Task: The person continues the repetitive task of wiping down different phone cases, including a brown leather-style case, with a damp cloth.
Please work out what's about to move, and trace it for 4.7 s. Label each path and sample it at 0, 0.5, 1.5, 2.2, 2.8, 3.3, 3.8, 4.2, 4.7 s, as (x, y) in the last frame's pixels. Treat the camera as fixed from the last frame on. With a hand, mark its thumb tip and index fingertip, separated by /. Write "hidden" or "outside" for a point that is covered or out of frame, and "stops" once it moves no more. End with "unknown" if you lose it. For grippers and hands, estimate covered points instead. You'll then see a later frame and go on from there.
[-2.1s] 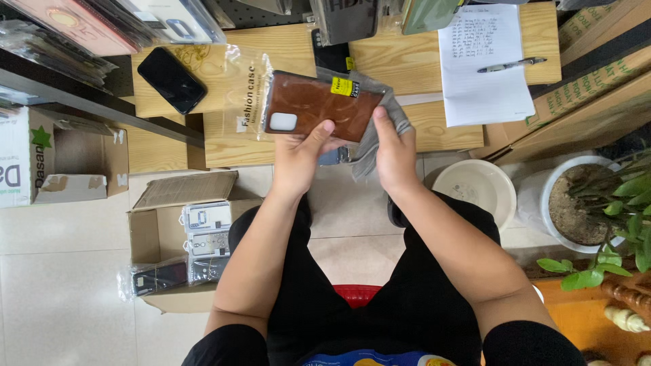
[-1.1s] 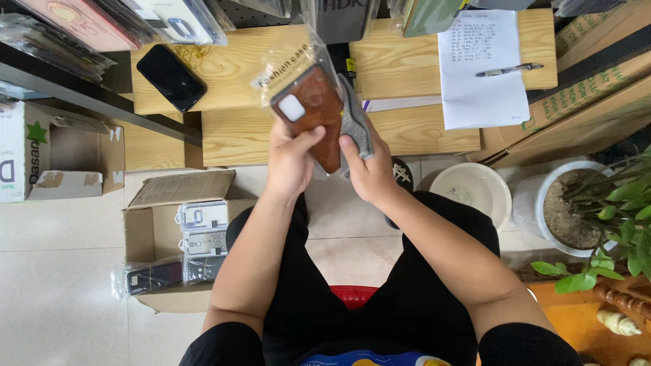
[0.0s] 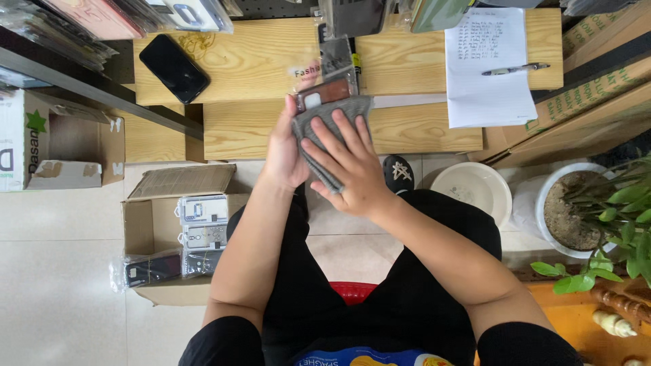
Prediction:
brown leather phone case in clear plastic sleeve: (329, 100) (330, 95) (345, 176) (355, 157) (347, 181) (347, 178) (333, 159) (343, 195) (337, 204)
grey cleaning cloth: (331, 137) (339, 131) (357, 113) (386, 116) (356, 122) (365, 118) (396, 121) (350, 121) (360, 132)
left hand: (283, 90)/(324, 81) (290, 94)/(335, 85) (349, 159)/(359, 132) (349, 168)/(371, 136) (349, 170)/(352, 120) (355, 163)/(356, 114) (335, 147)/(329, 87) (355, 155)/(365, 117) (360, 163)/(377, 119)
right hand: (309, 190)/(300, 146) (323, 175)/(310, 133) (354, 147)/(338, 109) (394, 109)/(376, 106) (365, 161)/(340, 128) (376, 161)/(348, 132) (416, 102)/(393, 100) (352, 157)/(336, 109) (337, 171)/(326, 129)

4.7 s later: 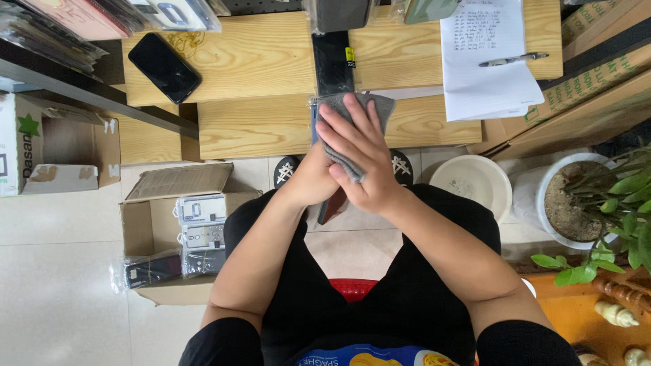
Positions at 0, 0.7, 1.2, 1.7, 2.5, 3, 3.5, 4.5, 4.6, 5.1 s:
brown leather phone case in clear plastic sleeve: (333, 203) (335, 167) (333, 184) (332, 176) (336, 172) (352, 179) (335, 192) (328, 174) (329, 165) (344, 179)
grey cleaning cloth: (352, 130) (381, 106) (349, 114) (356, 113) (346, 123) (377, 109) (342, 118) (333, 129) (341, 121) (370, 101)
left hand: (355, 161)/(370, 116) (338, 152)/(333, 85) (348, 162)/(347, 100) (338, 164)/(336, 101) (342, 154)/(339, 88) (352, 168)/(367, 107) (348, 167)/(356, 136) (338, 135)/(328, 85) (329, 142)/(321, 89) (358, 168)/(368, 128)
right hand: (330, 171)/(317, 128) (388, 114)/(381, 84) (343, 157)/(332, 114) (359, 139)/(345, 106) (351, 148)/(343, 109) (384, 95)/(389, 92) (336, 167)/(315, 131) (339, 158)/(323, 122) (351, 148)/(335, 112) (384, 106)/(377, 80)

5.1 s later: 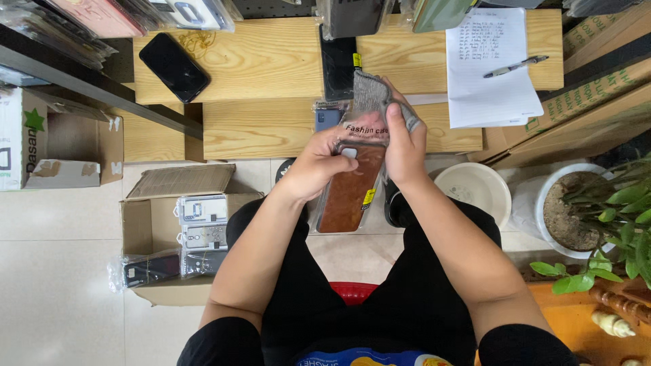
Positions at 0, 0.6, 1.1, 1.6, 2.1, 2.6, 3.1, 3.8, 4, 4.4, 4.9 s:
brown leather phone case in clear plastic sleeve: (352, 181) (335, 137) (354, 151) (315, 96) (362, 179) (354, 149) (347, 169) (350, 135) (343, 123) (316, 110) (272, 85)
grey cleaning cloth: (378, 106) (354, 121) (393, 117) (330, 140) (371, 115) (397, 96) (360, 115) (397, 120) (402, 101) (345, 118) (355, 142)
left hand: (365, 170)/(377, 132) (328, 104)/(331, 97) (335, 117)/(345, 110) (274, 89)/(328, 84) (372, 145)/(382, 124) (355, 149)/(365, 106) (354, 147)/(368, 113) (350, 135)/(348, 98) (338, 121)/(338, 103) (310, 101)/(306, 88) (253, 83)/(246, 65)
right hand: (392, 110)/(386, 85) (357, 147)/(349, 113) (404, 111)/(391, 88) (305, 181)/(298, 145) (368, 133)/(359, 95) (400, 121)/(393, 82) (361, 145)/(351, 106) (409, 101)/(398, 102) (407, 114)/(405, 80) (339, 152)/(335, 117) (372, 128)/(361, 135)

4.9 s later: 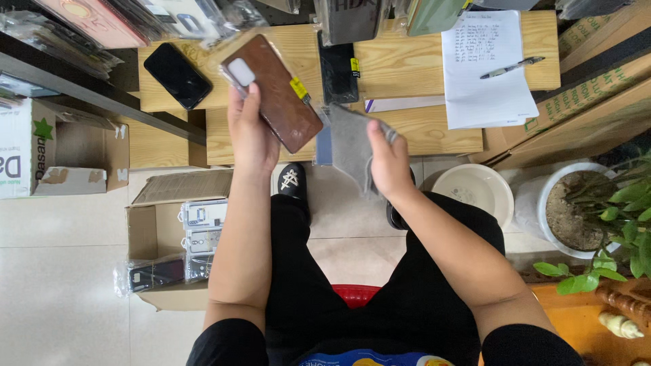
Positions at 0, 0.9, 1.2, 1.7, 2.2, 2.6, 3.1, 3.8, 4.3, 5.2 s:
brown leather phone case in clear plastic sleeve: (272, 90) (319, 90) (281, 83) (305, 88) (311, 93) (318, 101) (329, 104) (347, 112) (335, 109) (295, 91)
grey cleaning cloth: (354, 145) (335, 131) (329, 138) (379, 131) (374, 135) (364, 138) (384, 118) (391, 101) (380, 110) (355, 127)
left hand: (253, 89)/(247, 72) (288, 102)/(306, 90) (247, 89)/(261, 69) (318, 119)/(312, 97) (333, 116)/(332, 102) (343, 111)/(347, 113) (346, 125)/(348, 116) (357, 147)/(359, 146) (348, 138)/(356, 126) (290, 104)/(304, 90)
right hand: (370, 131)/(360, 138) (317, 186)/(304, 150) (324, 183)/(309, 162) (397, 111)/(384, 105) (375, 112)/(362, 102) (374, 113)/(354, 112) (385, 98)/(386, 101) (388, 141)/(389, 96) (376, 119)/(374, 90) (343, 168)/(334, 132)

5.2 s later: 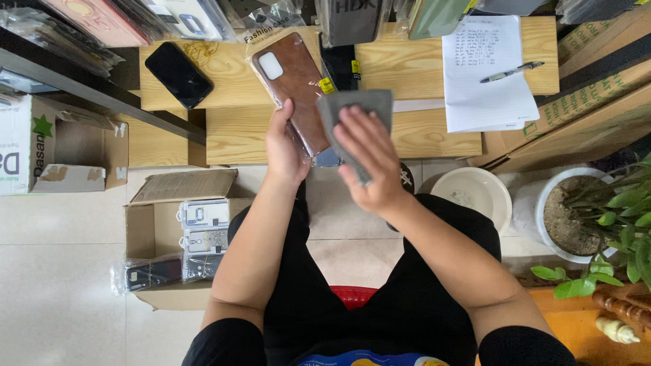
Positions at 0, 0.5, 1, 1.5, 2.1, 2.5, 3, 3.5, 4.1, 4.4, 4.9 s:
brown leather phone case in clear plastic sleeve: (296, 91) (322, 90) (358, 115) (357, 125) (292, 104) (312, 100) (349, 113) (363, 123) (358, 123) (309, 104) (309, 99)
grey cleaning cloth: (356, 127) (336, 138) (376, 105) (400, 108) (314, 162) (329, 152) (359, 124) (386, 112) (380, 123) (335, 156) (336, 160)
left hand: (291, 104)/(306, 91) (301, 109)/(343, 100) (358, 131)/(367, 108) (356, 134)/(365, 105) (271, 104)/(308, 93) (301, 102)/(304, 75) (347, 124)/(347, 91) (370, 137)/(366, 103) (354, 121)/(354, 96) (291, 100)/(298, 86) (308, 104)/(294, 79)
right hand: (343, 168)/(335, 132) (311, 182)/(308, 142) (360, 136)/(365, 92) (414, 107)/(406, 78) (307, 201)/(297, 165) (328, 178)/(318, 144) (357, 152)/(353, 113) (387, 132)/(383, 91) (389, 133)/(380, 93) (342, 178)/(324, 142) (338, 184)/(326, 148)

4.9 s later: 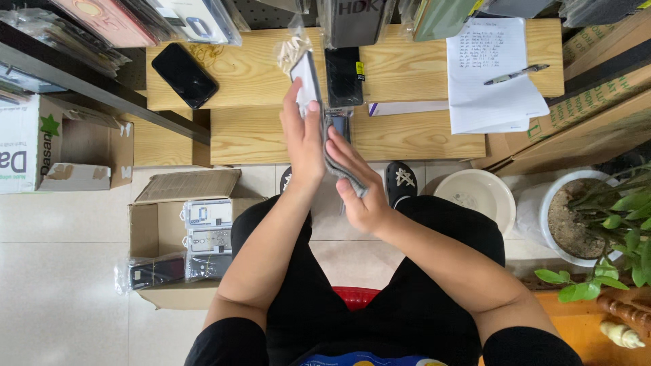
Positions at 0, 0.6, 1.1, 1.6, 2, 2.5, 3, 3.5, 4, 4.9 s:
brown leather phone case in clear plastic sleeve: (311, 100) (365, 127) (354, 138) (356, 137) (358, 137) (359, 137) (353, 127) (358, 146) (354, 150) (347, 173)
grey cleaning cloth: (338, 161) (391, 117) (368, 120) (360, 127) (361, 134) (372, 126) (398, 108) (367, 119) (370, 119) (360, 122)
left hand: (310, 105)/(297, 80) (374, 143)/(362, 104) (374, 154)/(358, 92) (358, 144)/(360, 125) (362, 151)/(365, 134) (361, 141)/(371, 134) (352, 138)/(363, 113) (362, 149)/(375, 137) (361, 154)/(378, 141) (351, 148)/(358, 112)
right hand: (340, 185)/(328, 149) (395, 141)/(385, 98) (374, 146)/(358, 110) (353, 151)/(344, 120) (340, 163)/(332, 132) (366, 132)/(356, 108) (399, 138)/(390, 96) (368, 133)/(363, 97) (365, 137)/(356, 106) (361, 158)/(352, 117)

